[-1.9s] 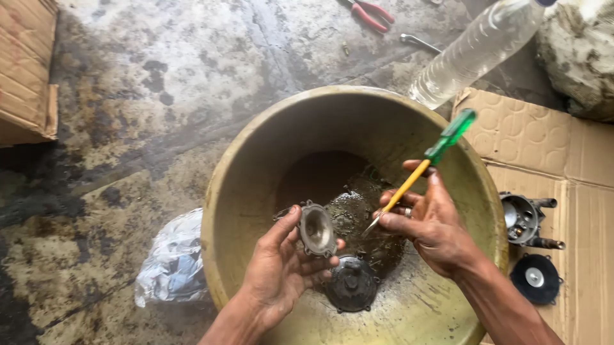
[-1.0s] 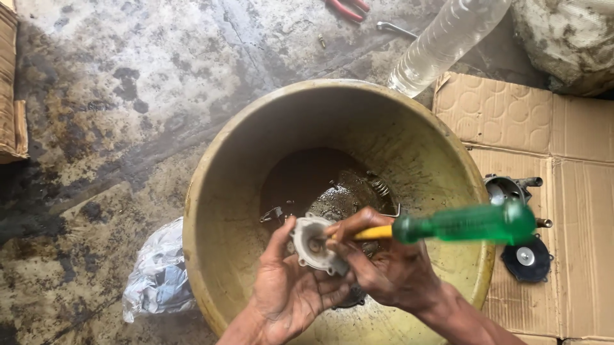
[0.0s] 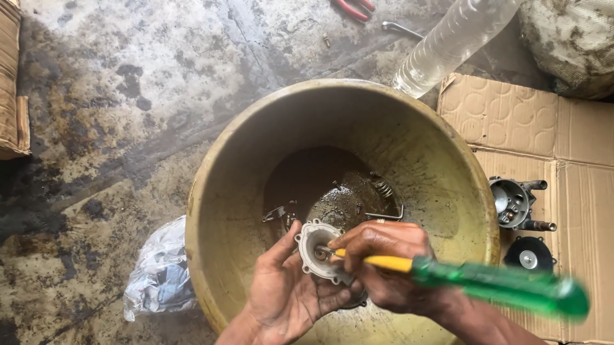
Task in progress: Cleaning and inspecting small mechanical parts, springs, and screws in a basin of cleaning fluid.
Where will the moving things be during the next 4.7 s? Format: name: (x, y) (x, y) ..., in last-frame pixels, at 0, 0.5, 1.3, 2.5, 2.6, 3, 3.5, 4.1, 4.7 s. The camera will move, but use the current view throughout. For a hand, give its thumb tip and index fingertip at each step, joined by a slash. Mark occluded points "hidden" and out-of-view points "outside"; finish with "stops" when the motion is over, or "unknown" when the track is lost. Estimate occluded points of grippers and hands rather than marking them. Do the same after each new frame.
round gray metal carburetor cover: (323, 251) (317, 240) (335, 266) (333, 273) (330, 266) (327, 253) (334, 255) (342, 260) (345, 254)
green and yellow screwdriver: (436, 272) (433, 202) (458, 243) (397, 207) (396, 206) (420, 211) (451, 218) (426, 214) (385, 226)
left hand: (291, 224)/(340, 243) (284, 222)/(329, 226) (315, 235)/(351, 253) (316, 257)/(339, 246) (306, 251)/(334, 245) (315, 273)/(310, 237) (314, 270)/(317, 236) (312, 255)/(334, 240) (318, 243)/(338, 240)
right hand: (346, 254)/(355, 256) (344, 233)/(354, 226) (376, 274)/(400, 270) (352, 257)/(363, 255) (343, 260)/(357, 256) (339, 225)/(361, 223) (351, 239)/(373, 235) (363, 243)/(381, 234) (352, 233)/(366, 234)

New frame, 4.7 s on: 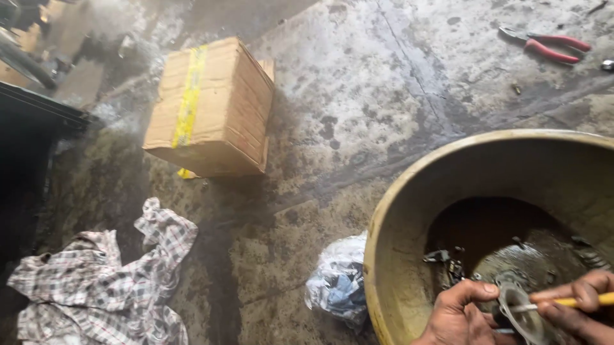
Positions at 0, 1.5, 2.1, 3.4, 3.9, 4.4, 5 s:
round gray metal carburetor cover: (522, 312) (542, 296) (506, 298) (529, 305) (507, 295) (506, 278) (495, 275)
green and yellow screwdriver: (590, 301) outside outside outside outside outside (548, 257)
left hand: (487, 288)/(513, 294) (555, 320)/(543, 282) (496, 312)/(496, 286) (504, 271)/(540, 290) (518, 327)/(513, 286) (517, 298)/(501, 247) (472, 261)/(486, 254)
right hand: (533, 294)/(555, 302) (567, 285)/(607, 296) (546, 297)/(577, 309) (575, 331)/outside (593, 311)/(607, 316) (587, 312)/(596, 306) outside

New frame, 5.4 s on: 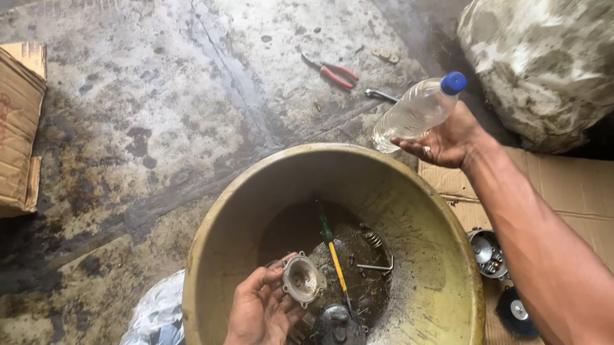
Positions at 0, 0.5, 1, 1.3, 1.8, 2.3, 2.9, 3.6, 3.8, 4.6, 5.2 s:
round gray metal carburetor cover: (302, 280) (306, 281) (312, 291) (320, 292) (322, 291) (324, 282) (306, 276) (324, 276) (317, 280) (317, 295) (326, 293)
clear plastic bottle with blue cap: (419, 111) (461, 143) (459, 240) (465, 250) (459, 242) (464, 230) (487, 234) (498, 224) (497, 218) (478, 260) (470, 249)
left hand: (275, 271)/(295, 258) (277, 273)/(303, 269) (285, 280)/(313, 274) (295, 285)/(314, 266) (309, 281)/(308, 260) (299, 268)/(311, 273) (316, 272)/(292, 255) (311, 266)/(319, 263) (300, 263)/(303, 265) (319, 297)/(301, 266) (326, 305)/(303, 253)
right hand: (440, 87)/(406, 112) (456, 158)/(457, 130) (397, 280)/(414, 229) (413, 280)/(436, 217) (410, 280)/(429, 213) (419, 261)/(440, 205) (434, 258)/(460, 194) (436, 254)/(457, 188) (443, 252)/(462, 205) (440, 277)/(474, 207) (443, 266)/(471, 202)

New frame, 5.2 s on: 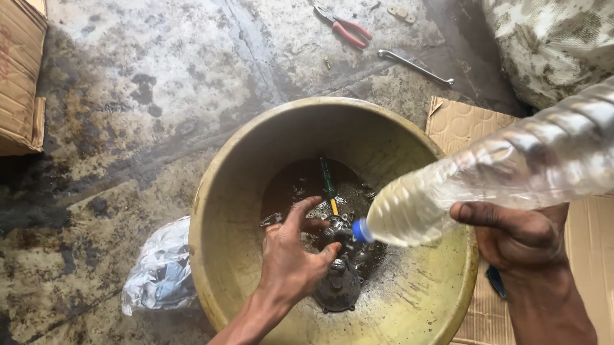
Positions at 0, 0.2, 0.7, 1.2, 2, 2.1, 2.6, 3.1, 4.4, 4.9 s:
round gray metal carburetor cover: (338, 236) (335, 234) (340, 227) (322, 229) (332, 228) (335, 229) (333, 225) (322, 200) (306, 203) (325, 222)
clear plastic bottle with blue cap: (508, 168) (502, 160) (510, 162) (501, 165) (503, 171) (504, 167) (500, 160) (506, 129) (439, 62) (439, 62)
left hand: (337, 247)/(317, 197) (338, 249)/(325, 199) (331, 243)/(337, 211) (327, 223)/(324, 224) (319, 216)/(319, 230) (320, 217)/(321, 228) (323, 216)/(322, 228) (304, 206)/(312, 195) (299, 230)/(305, 192) (319, 248)/(321, 209)
right hand: (463, 206)/(502, 143) (449, 207)/(485, 138) (465, 201)/(496, 151) (464, 221)/(501, 146) (467, 210)/(499, 148) (465, 214)/(506, 142) (448, 213)/(481, 150) (524, 119)/(499, 100) (415, 191)/(401, 202) (365, 233)/(354, 266)

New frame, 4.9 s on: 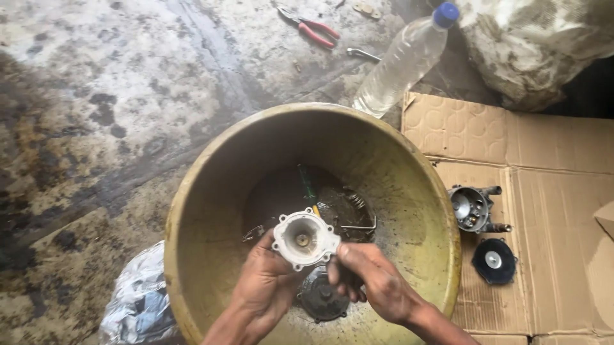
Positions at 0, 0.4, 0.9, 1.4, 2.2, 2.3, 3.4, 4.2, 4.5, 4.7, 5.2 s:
round gray metal carburetor cover: (304, 239) (413, 148) (340, 208) (497, 270) (473, 279) stops
bunch of small screws: hidden (280, 245) (280, 245) (280, 245) (280, 245) (280, 245) (280, 245) (281, 203) (295, 206) (296, 201) (281, 212)
left hand: (300, 266)/(298, 224) (246, 216)/(251, 205) (261, 225)/(267, 218) (256, 223)/(263, 222) (254, 224)/(260, 228) (255, 226)/(261, 230) (223, 233)/(228, 232) (255, 235)/(246, 226) (251, 244)/(251, 234) (255, 244)/(256, 249) (256, 258)/(260, 256)
right hand: (345, 245)/(338, 281) (392, 210)/(391, 238) (383, 202)/(388, 228) (535, 273)/(547, 305) (470, 186)/(481, 184) (444, 174)/(454, 170) (259, 224)/(252, 184) (298, 219)/(290, 203) (315, 208)/(291, 200) (323, 210)/(297, 202) (288, 223)/(279, 194)

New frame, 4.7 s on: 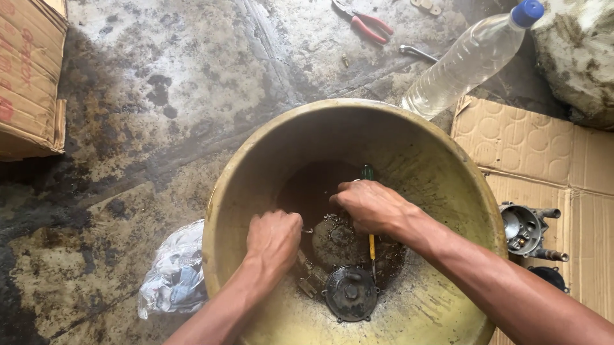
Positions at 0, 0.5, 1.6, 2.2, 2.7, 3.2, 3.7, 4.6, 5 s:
bunch of small screws: (336, 200) (318, 208) (359, 197) (342, 217) (353, 184) (316, 185) (329, 197) (331, 199) (332, 208)
left hand: (288, 235)/(288, 240) (287, 250)/(291, 248) (293, 249)/(295, 250) (346, 228)/(341, 199) (309, 221)/(301, 211) (321, 244)/(310, 232) (325, 253)/(314, 241) (312, 236)/(308, 232) (262, 191)/(285, 207)
right hand: (361, 213)/(335, 200) (323, 220)/(318, 190) (360, 188)/(356, 182) (341, 196)/(329, 202) (344, 187)/(341, 181) (316, 193)/(313, 181) (344, 196)/(328, 195) (344, 206)/(335, 204) (356, 215)/(341, 214)

